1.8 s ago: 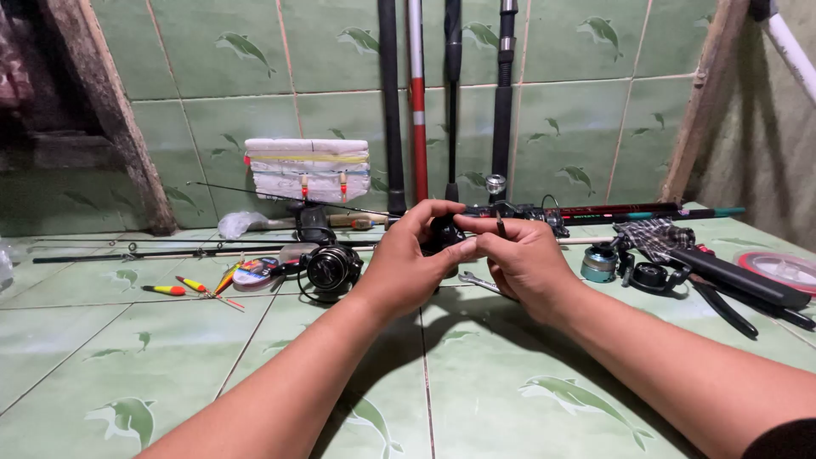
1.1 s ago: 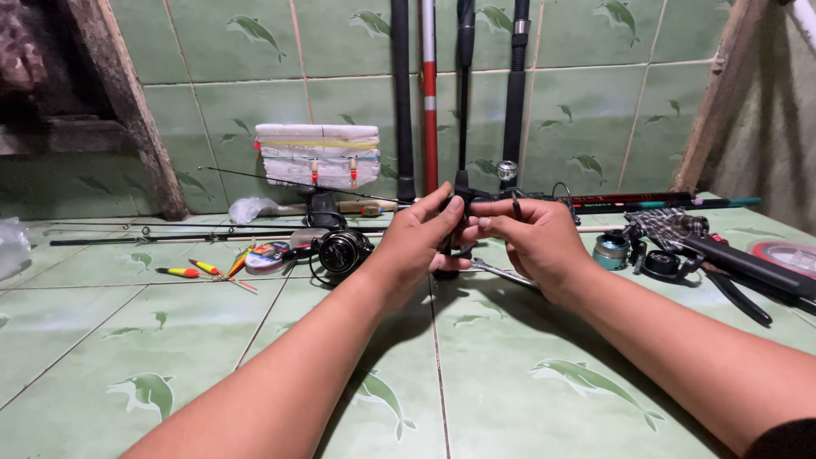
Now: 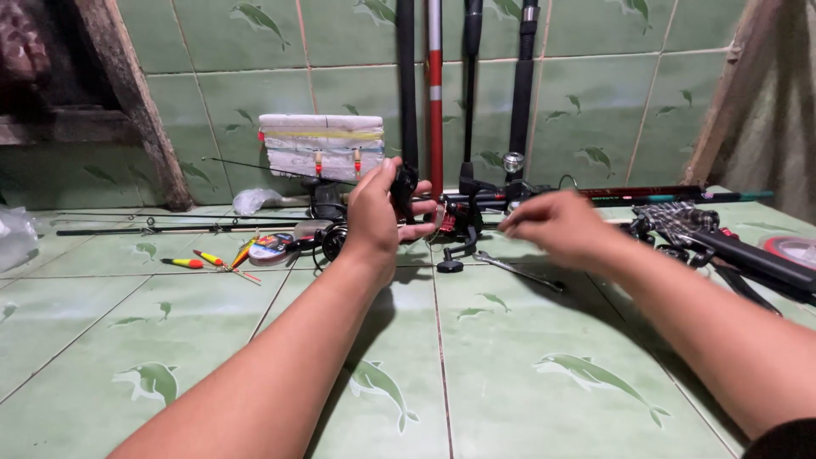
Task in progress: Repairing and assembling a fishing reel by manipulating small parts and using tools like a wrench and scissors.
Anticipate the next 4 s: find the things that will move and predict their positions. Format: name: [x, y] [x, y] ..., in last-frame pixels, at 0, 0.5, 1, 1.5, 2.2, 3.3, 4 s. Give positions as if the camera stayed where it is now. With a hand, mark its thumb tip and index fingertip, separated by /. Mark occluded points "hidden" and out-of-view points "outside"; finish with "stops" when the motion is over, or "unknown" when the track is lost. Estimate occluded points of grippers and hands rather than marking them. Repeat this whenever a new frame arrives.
black fishing reel body: [403, 191] [416, 203] [423, 207] [448, 229] [453, 240] [464, 241] [468, 230]
slim black screwdriver: [523, 219] [469, 246] [460, 249] [493, 252] [499, 255] hidden [513, 270]
left hand: [384, 157]/[396, 156] [402, 170]/[414, 172] [413, 173]/[420, 180] [460, 245]/[447, 226] [460, 263]/[449, 226] [486, 250]/[471, 237] [477, 244]/[467, 223]
right hand: [510, 236]/[503, 229] [474, 263]/[467, 261] [469, 264]/[457, 257] [489, 273]/[487, 272] [490, 272]/[497, 269] [479, 218]/[473, 229] [491, 206]/[488, 209]

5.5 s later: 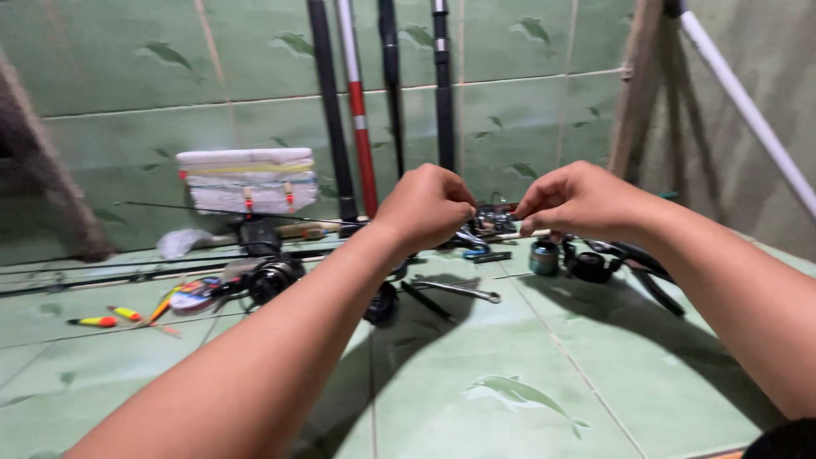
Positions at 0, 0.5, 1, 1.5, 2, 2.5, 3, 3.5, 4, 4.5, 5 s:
black fishing reel body: [380, 303] [380, 303] [384, 284] [392, 254] [398, 253] [396, 250] [399, 245] [393, 241] [402, 238] [407, 246] [401, 256]
slim black screwdriver: [427, 301] [425, 309] [420, 268] [430, 268] [425, 266] [424, 269] [426, 268] [428, 299] [411, 309] stops
left hand: [462, 214]/[474, 214] [360, 290]/[380, 288] [389, 315]/[388, 277] [403, 284]/[396, 241] [413, 281]/[398, 233] [415, 277]/[393, 231] [415, 276]/[392, 228] [410, 268]/[388, 216] [412, 264]/[398, 222] [397, 251]/[400, 234] [397, 259]/[399, 238]
right hand: [531, 230]/[522, 221] [416, 300]/[425, 300] [430, 270]/[425, 266] [441, 259]/[423, 238] [441, 263]/[419, 225] [438, 264]/[412, 223] [438, 263]/[415, 222] [426, 283]/[413, 241] [415, 227]/[409, 229] [412, 244]/[410, 228] [407, 265]/[394, 240]

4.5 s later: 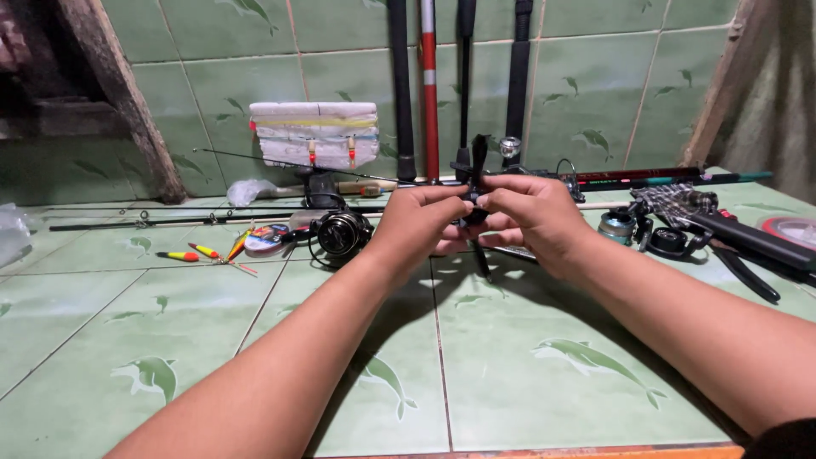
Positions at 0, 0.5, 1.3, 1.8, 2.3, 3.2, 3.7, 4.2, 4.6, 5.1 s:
black fishing reel body: [473, 204] [466, 213] [462, 215] [466, 209] [469, 207] [431, 190] [428, 193] [437, 193] [427, 195] [430, 200]
slim black screwdriver: [481, 260] [481, 260] [481, 260] [481, 260] [481, 260] [476, 253] [499, 172] [493, 176] [525, 174] [474, 265]
silver wrench: [515, 254] [515, 254] [515, 254] [515, 254] [515, 254] [515, 254] [515, 254] [515, 254] [515, 254] [492, 253]
left hand: [469, 205]/[469, 189] [468, 213]/[469, 193] [469, 220]/[479, 207] [482, 216]/[472, 201] [468, 220]/[470, 189] [434, 199]/[435, 171] [436, 201]/[433, 173] [442, 204]/[445, 176] [436, 201]/[432, 177] [438, 212]/[436, 182]
right hand: [483, 200]/[480, 184] [477, 221]/[463, 195] [471, 224]/[463, 206] [471, 222]/[472, 213] [485, 210]/[478, 196] [479, 255]/[476, 251] [492, 176]/[498, 167] [480, 176]/[487, 167] [503, 185]/[505, 169] [502, 262]/[507, 260]

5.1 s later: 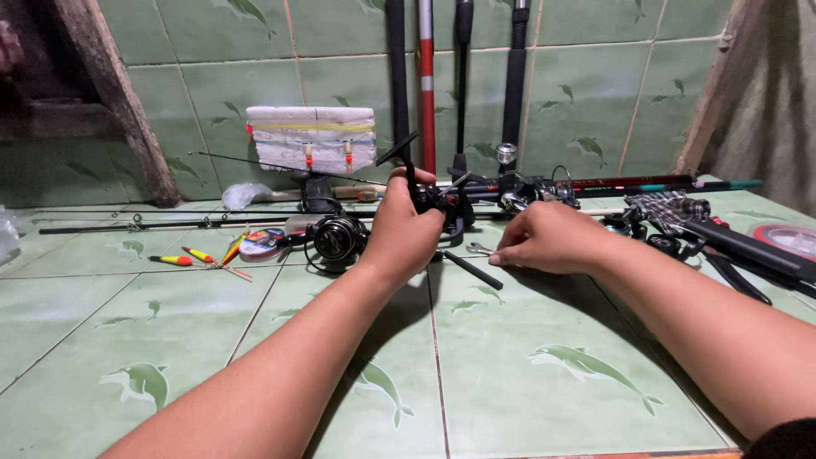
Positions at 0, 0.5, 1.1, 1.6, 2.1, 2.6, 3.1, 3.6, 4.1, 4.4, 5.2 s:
black fishing reel body: [430, 200] [424, 198] [424, 200] [426, 203] [432, 205] [427, 201] [429, 215] [425, 211] [410, 214] [406, 212] [438, 217]
silver wrench: [491, 254] [477, 217] [479, 206] [475, 211] [479, 209] [486, 205] [475, 210] [476, 202] [481, 196] [490, 192] [502, 253]
left hand: [437, 212]/[436, 183] [438, 213]/[432, 185] [445, 217]/[431, 190] [453, 223]/[432, 195] [451, 222]/[437, 201] [443, 215]/[439, 188] [429, 172]/[440, 205] [420, 169]/[433, 190] [408, 178]/[437, 187] [402, 179]/[435, 186] [427, 188]/[437, 180]
right hand: [501, 263]/[506, 261] [498, 226]/[495, 221] [474, 210]/[472, 208] [480, 210]/[479, 214] [482, 218]/[485, 215] [484, 213]/[484, 207] [477, 215]/[489, 218] [478, 208]/[479, 209] [483, 200]/[471, 198] [490, 200]/[490, 193] [464, 211]/[458, 211]

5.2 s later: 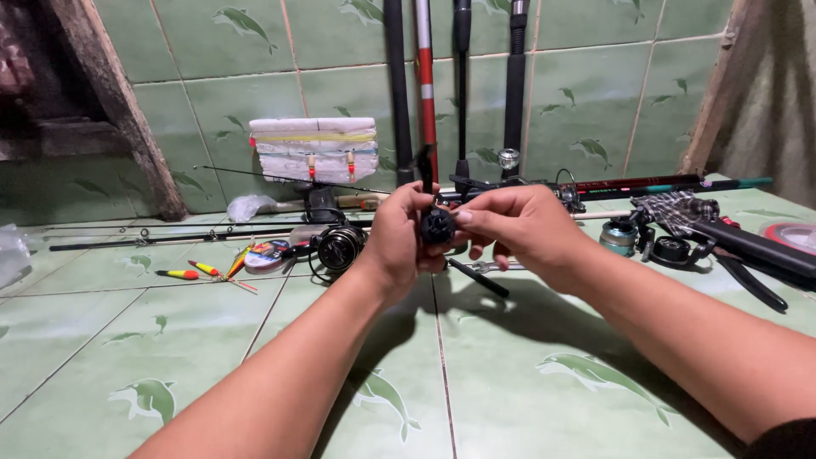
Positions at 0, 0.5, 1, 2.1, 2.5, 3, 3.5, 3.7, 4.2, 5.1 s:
black fishing reel body: [436, 226] [465, 203] [460, 218] [465, 222] [459, 224] [469, 222] [470, 226] [467, 223] [462, 228] [451, 230]
left hand: [425, 197]/[435, 189] [461, 198]/[455, 185] [458, 219]/[465, 198] [459, 224]/[471, 188] [449, 223]/[464, 192] [470, 231]/[477, 199] [473, 229]/[482, 198] [471, 222]/[475, 197] [460, 214]/[459, 202] [445, 217]/[449, 201]
right hand: [462, 220]/[456, 220] [480, 199]/[480, 195] [471, 216]/[472, 214] [476, 213]/[472, 205] [470, 226]/[466, 214] [476, 234]/[476, 222] [484, 231]/[473, 219] [488, 225]/[475, 210] [485, 223]/[472, 212] [488, 198]/[482, 186]

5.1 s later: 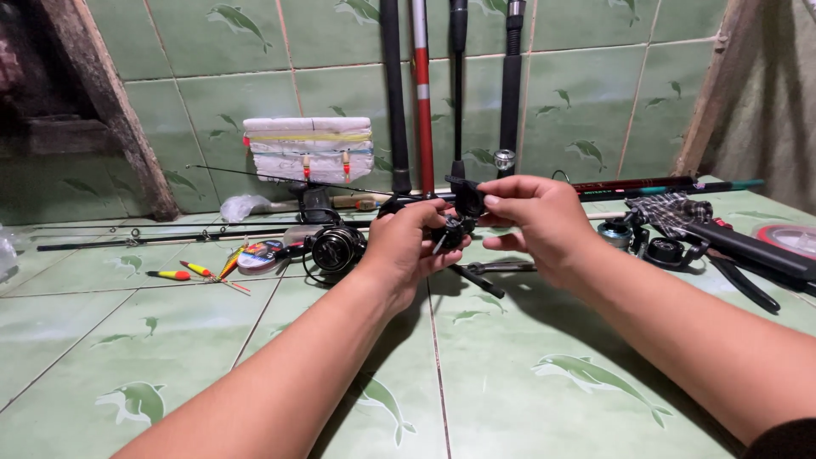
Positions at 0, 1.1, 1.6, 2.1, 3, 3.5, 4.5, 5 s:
black fishing reel body: [449, 233] [455, 227] [453, 228] [456, 236] [447, 283] [447, 283] [447, 283] [430, 291]
black reel side cover: [468, 199] [493, 199] [493, 204] [489, 205] [481, 220] [492, 200] [624, 290] hidden
left hand: [443, 220]/[447, 203] [444, 214]/[448, 203] [442, 211]/[446, 200] [449, 222]/[452, 208] [442, 236]/[444, 233] [479, 199]/[481, 193] [545, 233]/[551, 233] [414, 265]/[421, 265]
right hand: [486, 201]/[481, 189] [510, 198]/[507, 196] [508, 199]/[503, 194] [507, 200]/[500, 193] [497, 218]/[492, 209] [504, 206]/[501, 198] [583, 233]/[586, 233] [446, 284]/[441, 282]

